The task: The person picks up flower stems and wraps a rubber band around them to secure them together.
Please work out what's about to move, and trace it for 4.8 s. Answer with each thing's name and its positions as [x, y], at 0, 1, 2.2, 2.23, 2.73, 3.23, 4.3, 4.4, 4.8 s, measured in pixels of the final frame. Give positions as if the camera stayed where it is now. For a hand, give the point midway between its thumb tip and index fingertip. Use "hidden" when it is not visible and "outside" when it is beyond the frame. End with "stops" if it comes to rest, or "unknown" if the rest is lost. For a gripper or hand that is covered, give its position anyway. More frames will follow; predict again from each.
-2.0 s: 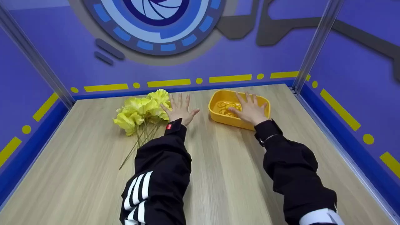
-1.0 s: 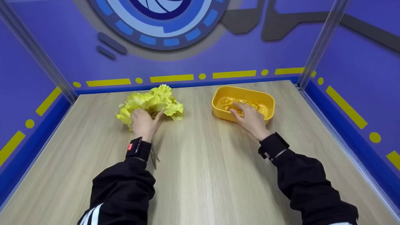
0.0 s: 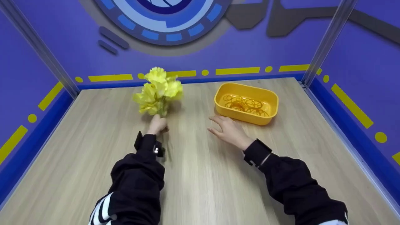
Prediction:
bunch of yellow flowers: [159, 100] [175, 95] [168, 99] [168, 99] [169, 101] [170, 106] [170, 111] stops
left hand: [168, 122] [205, 114] [185, 105] [185, 104] [191, 109] [191, 115] [189, 117] [190, 117] [193, 116]
right hand: [211, 125] [203, 133] [208, 135] [208, 135] [213, 135] [215, 137] stops

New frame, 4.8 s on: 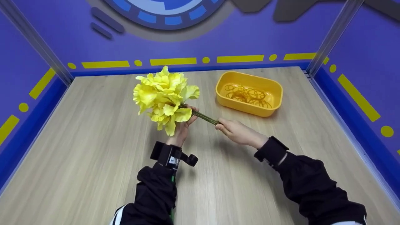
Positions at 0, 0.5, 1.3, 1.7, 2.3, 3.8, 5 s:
bunch of yellow flowers: [172, 103] [168, 104] [166, 103] [165, 103] [166, 103] [173, 104] [187, 107]
orange rubber band: hidden hidden hidden hidden [257, 87] [231, 116] hidden
left hand: [193, 107] [186, 108] [187, 107] [187, 106] [187, 107] [194, 106] [210, 115]
right hand: [219, 130] [249, 97] [247, 103] [250, 97] [259, 82] [227, 119] [213, 110]

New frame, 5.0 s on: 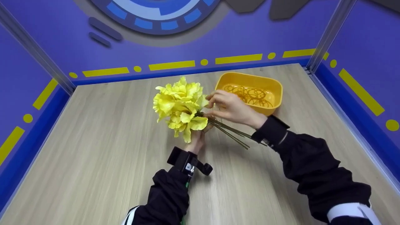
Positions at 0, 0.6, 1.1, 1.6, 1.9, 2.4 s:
bunch of yellow flowers: [187, 111] [190, 107] [162, 107] [168, 107] [173, 107] [182, 107]
orange rubber band: hidden [227, 112] [214, 112] [204, 121] [207, 125] [218, 120]
left hand: [210, 118] [203, 120] [181, 104] unknown
right hand: [212, 113] [243, 87] [223, 123] [206, 148] [213, 148] [227, 123]

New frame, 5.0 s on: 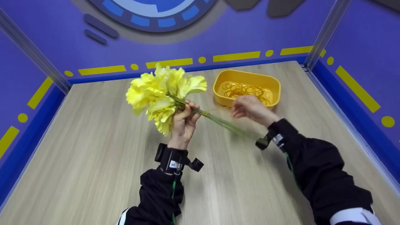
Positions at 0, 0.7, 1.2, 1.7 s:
bunch of yellow flowers: [171, 99] [162, 107] [176, 103] [187, 100]
orange rubber band: [216, 111] [200, 118] [212, 118] [227, 117]
left hand: [192, 106] [186, 106] [206, 112] [206, 118]
right hand: [235, 107] [207, 139] [225, 123] [258, 86]

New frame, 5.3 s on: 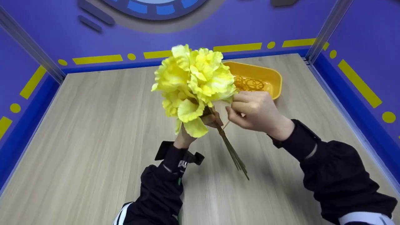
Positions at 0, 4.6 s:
orange rubber band: [225, 127] [220, 117]
right hand: [239, 113] [244, 132]

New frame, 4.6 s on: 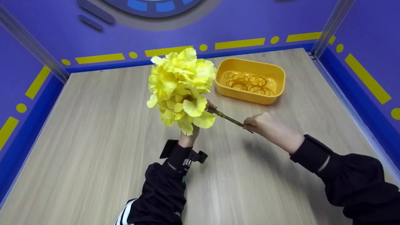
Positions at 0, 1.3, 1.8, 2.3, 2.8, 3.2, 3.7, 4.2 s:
bunch of yellow flowers: hidden [192, 92] [202, 95] [202, 87] [202, 82] [209, 72] [183, 70] [175, 76]
orange rubber band: [222, 115] [222, 126] [225, 126] [224, 125] [222, 124] [207, 116] [191, 107] [179, 105]
right hand: [246, 130] [232, 132] [228, 124] [230, 129] [225, 129] [220, 120] [226, 117] [242, 110]

